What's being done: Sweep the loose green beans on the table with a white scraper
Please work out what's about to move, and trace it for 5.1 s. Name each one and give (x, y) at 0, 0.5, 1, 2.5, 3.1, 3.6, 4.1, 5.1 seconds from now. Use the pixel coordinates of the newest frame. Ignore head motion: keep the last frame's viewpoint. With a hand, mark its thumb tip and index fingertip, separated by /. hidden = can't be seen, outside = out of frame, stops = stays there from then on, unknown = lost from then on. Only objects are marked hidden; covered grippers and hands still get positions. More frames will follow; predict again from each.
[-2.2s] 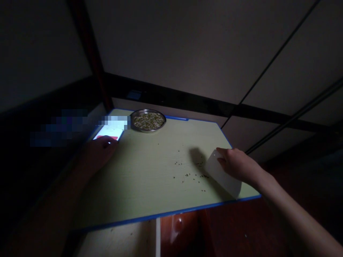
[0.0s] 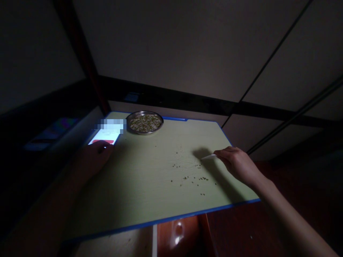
white plastic scraper: (213, 156) (214, 153) (213, 167) (208, 186) (229, 180) (209, 187) (196, 191) (222, 189)
loose green beans: (190, 177) (190, 177) (192, 176) (193, 184) (196, 190) (196, 193) (190, 197) (178, 174)
right hand: (221, 156)/(213, 155) (222, 154)/(215, 152) (224, 171)/(215, 168) (220, 190)/(209, 183) (237, 179)/(230, 172) (212, 177)/(209, 178) (197, 181)/(193, 182) (230, 176)/(227, 177)

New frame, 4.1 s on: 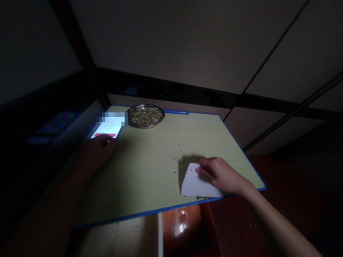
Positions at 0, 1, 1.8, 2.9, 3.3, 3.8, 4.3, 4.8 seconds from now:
white plastic scraper: (199, 181) (225, 179) hidden (212, 142) (197, 141) (190, 141) (193, 142) (191, 144)
loose green beans: (193, 187) (179, 165) stops
right hand: (200, 172)/(196, 173) (233, 167)/(230, 167) unknown

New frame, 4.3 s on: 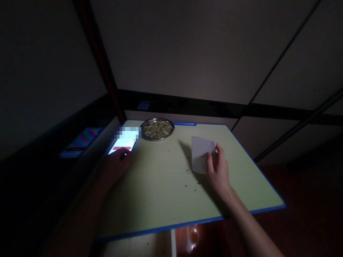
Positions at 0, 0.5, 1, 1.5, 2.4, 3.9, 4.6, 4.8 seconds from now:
white plastic scraper: (203, 155) (201, 157) (201, 154) (199, 156) (221, 162) (208, 170) (212, 174) (216, 174)
right hand: (208, 156)/(212, 144) (208, 157)/(212, 146) (206, 156)/(209, 145) (206, 157)/(210, 146) (228, 163)/(235, 154) (218, 172)/(225, 162) (221, 175)/(228, 165) (224, 176)/(231, 166)

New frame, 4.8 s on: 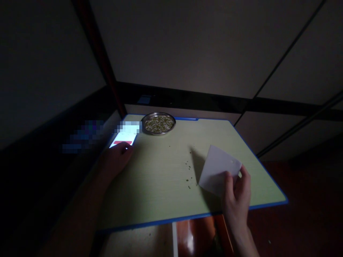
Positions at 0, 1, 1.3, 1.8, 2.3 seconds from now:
white plastic scraper: (219, 171) (217, 164) (213, 163) (207, 156) (207, 151)
loose green beans: (190, 176) (190, 176) (190, 176) (189, 183) (189, 180)
right hand: (227, 175)/(235, 164) (225, 167)/(232, 156) (220, 166)/(227, 154) (215, 159)/(221, 147) (213, 155)/(218, 143)

